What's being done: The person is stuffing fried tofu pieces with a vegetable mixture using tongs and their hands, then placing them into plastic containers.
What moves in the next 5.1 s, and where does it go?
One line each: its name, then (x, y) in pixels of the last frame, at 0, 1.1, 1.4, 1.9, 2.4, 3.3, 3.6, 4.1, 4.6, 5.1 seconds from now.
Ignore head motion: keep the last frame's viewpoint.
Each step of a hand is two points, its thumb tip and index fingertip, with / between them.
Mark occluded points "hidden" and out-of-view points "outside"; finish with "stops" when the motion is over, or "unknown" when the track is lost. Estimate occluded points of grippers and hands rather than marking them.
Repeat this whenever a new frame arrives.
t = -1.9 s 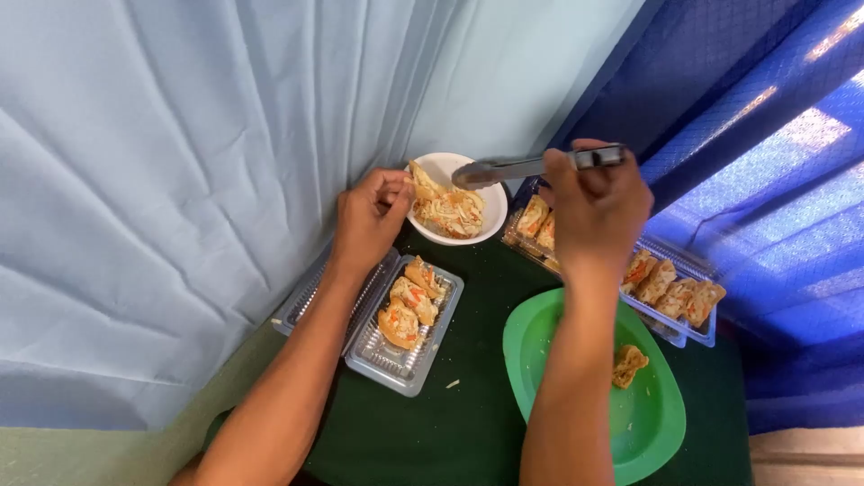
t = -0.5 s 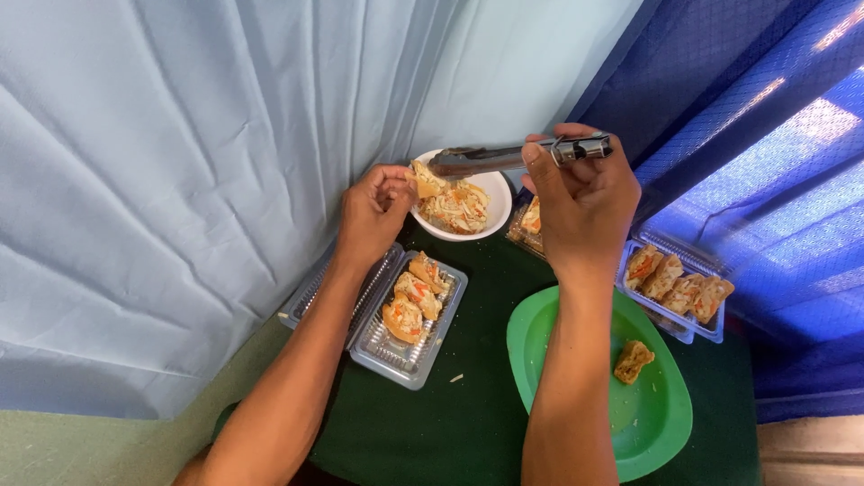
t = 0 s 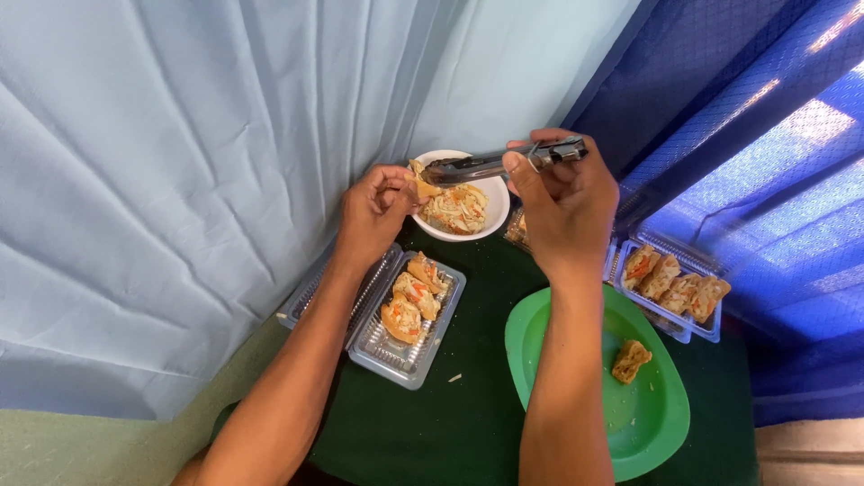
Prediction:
metal tongs: (502, 162) (476, 185) (519, 176) (503, 195) (517, 174) (538, 165) (518, 165) (521, 161) (539, 170) (483, 180)
right hand: (508, 155)/(530, 137) (480, 173)/(501, 159) (524, 162)/(551, 152) (506, 171)/(532, 164) (527, 161)/(549, 150) (562, 153)/(583, 144) (537, 150)/(558, 141) (549, 147)/(570, 138) (557, 155)/(583, 148) (489, 170)/(508, 159)

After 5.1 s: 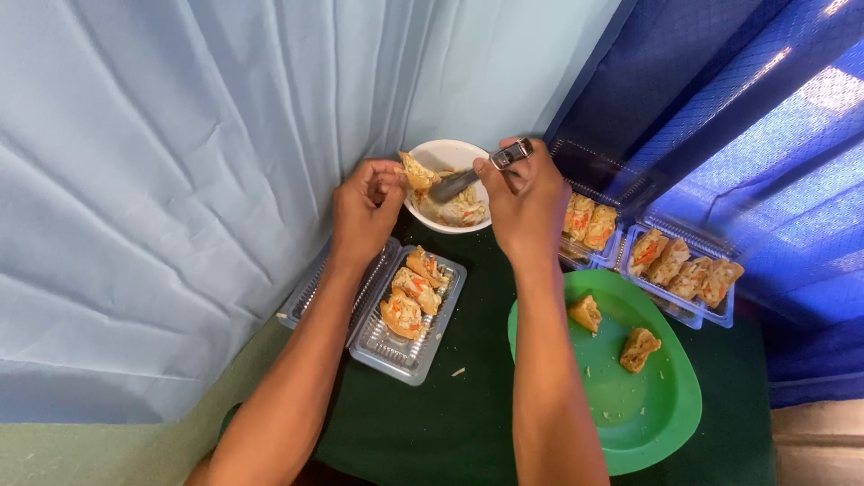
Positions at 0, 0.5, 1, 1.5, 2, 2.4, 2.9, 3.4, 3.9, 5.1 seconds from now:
metal tongs: (477, 171) (490, 170) (481, 173) (524, 150) (519, 147) (510, 153) stops
right hand: (482, 161)/(502, 148) (497, 155)/(522, 145) (486, 158)/(507, 149) (548, 136)/(570, 127) (547, 134)/(570, 125) (533, 136)/(556, 129) (535, 136)/(557, 129) (530, 135)/(550, 128) (521, 138)/(545, 123) (517, 140)/(541, 121)

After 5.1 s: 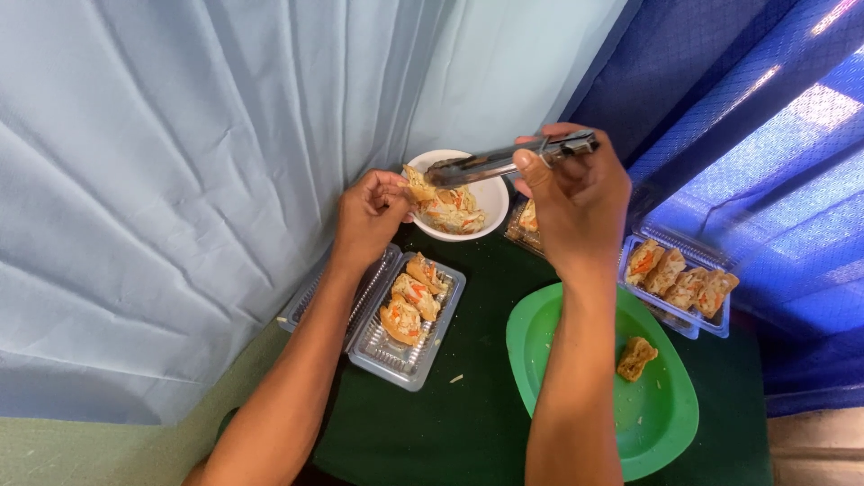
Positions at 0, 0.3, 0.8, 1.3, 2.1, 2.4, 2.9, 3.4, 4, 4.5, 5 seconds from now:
metal tongs: (508, 159) (502, 161) (491, 178) (492, 175) (520, 156) (507, 161) (502, 161) (508, 162) (500, 164) (491, 167) (538, 160)
left hand: (404, 200)/(405, 186) (404, 200)/(405, 187) (401, 192)/(399, 179) (399, 188)/(397, 179) (399, 193)/(402, 180) (402, 196)/(401, 181) (425, 209)/(406, 175) (426, 210)/(406, 170) (426, 213)/(411, 171) (419, 210)/(411, 168) (414, 202)/(407, 163)
right hand: (517, 148)/(540, 130) (510, 152)/(536, 133) (504, 161)/(529, 152) (502, 160)/(524, 156) (541, 137)/(563, 129) (533, 142)/(554, 135) (519, 147)/(543, 139) (530, 143)/(555, 134) (516, 146)/(540, 135) (499, 153)/(524, 143) (558, 145)/(583, 139)

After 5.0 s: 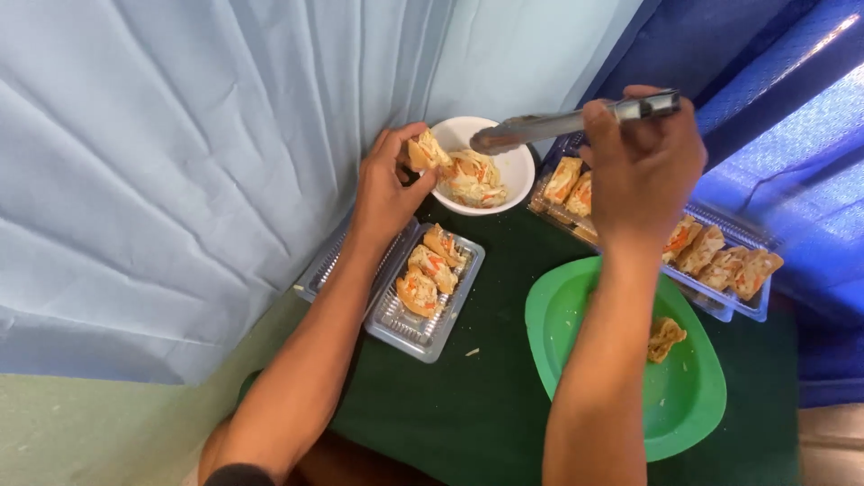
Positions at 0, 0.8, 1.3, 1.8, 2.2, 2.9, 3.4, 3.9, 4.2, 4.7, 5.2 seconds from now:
metal tongs: (570, 123) (539, 135) (496, 152) (498, 149) (515, 144) (488, 151) (531, 138) (525, 127) (528, 125) (514, 150) (488, 200)
stuffed fried tofu piece: (427, 153) (425, 150) (427, 149) (424, 151) (426, 151) (424, 150) (426, 151) (424, 156) (426, 156) (419, 161) (389, 203)
left hand: (433, 169)/(426, 127) (437, 169)/(418, 125) (436, 167)/(420, 124) (434, 166)/(417, 121) (434, 169)/(420, 125) (435, 170)/(419, 125) (433, 171)/(419, 126) (437, 173)/(420, 127) (438, 174)/(423, 129) (425, 175)/(410, 136) (399, 221)/(379, 182)
right hand: (594, 105)/(623, 98) (556, 119)/(583, 107) (506, 137)/(526, 127) (502, 138)/(529, 121) (526, 133)/(549, 118) (493, 141)/(514, 122) (539, 123)/(565, 116) (543, 107)/(577, 102) (550, 105)/(578, 99) (522, 139)/(559, 132) (519, 217)/(527, 210)

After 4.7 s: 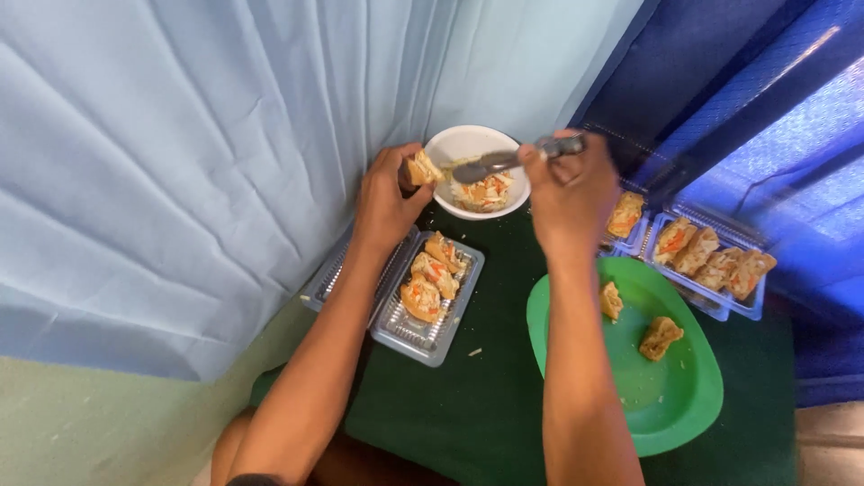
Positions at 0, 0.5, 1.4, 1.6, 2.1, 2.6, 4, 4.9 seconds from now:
metal tongs: (513, 158) (489, 205) (498, 202) stops
stuffed fried tofu piece: (423, 169) (394, 209) (387, 218) (392, 215) (375, 230) (377, 235) (419, 208) (419, 211)
left hand: (429, 182)/(414, 144) (403, 226)/(385, 189) (393, 237)/(381, 195) (399, 236)/(386, 192) (383, 250)/(365, 208) (382, 254)/(367, 212) (426, 226)/(414, 184) (421, 228)/(411, 187)
right hand: (520, 147)/(555, 140) (518, 220)/(525, 213) (417, 208)/(406, 201) (417, 208)/(403, 199) (421, 241)/(397, 228) (436, 261)/(424, 266) (476, 240)/(459, 240) (480, 261)/(484, 264)

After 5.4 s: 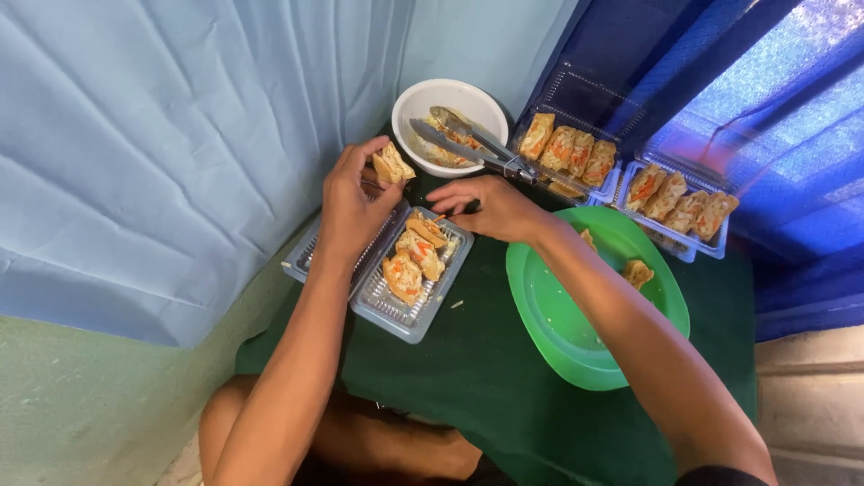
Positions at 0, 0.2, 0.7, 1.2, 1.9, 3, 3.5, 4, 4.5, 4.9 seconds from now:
stuffed fried tofu piece: (391, 166) (392, 163) (392, 168) (394, 169) (401, 174) (400, 171) (397, 172) (391, 168) (371, 151) (361, 143)
left hand: (398, 182)/(383, 139) (399, 182)/(383, 139) (399, 185)/(384, 141) (401, 187)/(387, 142) (406, 192)/(396, 147) (403, 187)/(395, 143) (404, 191)/(393, 144) (400, 189)/(387, 143) (385, 170)/(359, 124) (375, 163)/(347, 118)
right hand: (454, 222)/(429, 199) (454, 221)/(434, 208) (477, 208)/(472, 209) (478, 214)/(474, 215) (410, 169)/(398, 143) (476, 278)/(472, 276) (408, 166)/(402, 155) (422, 177)/(425, 164) (461, 236)/(451, 224) (448, 230)/(447, 215)

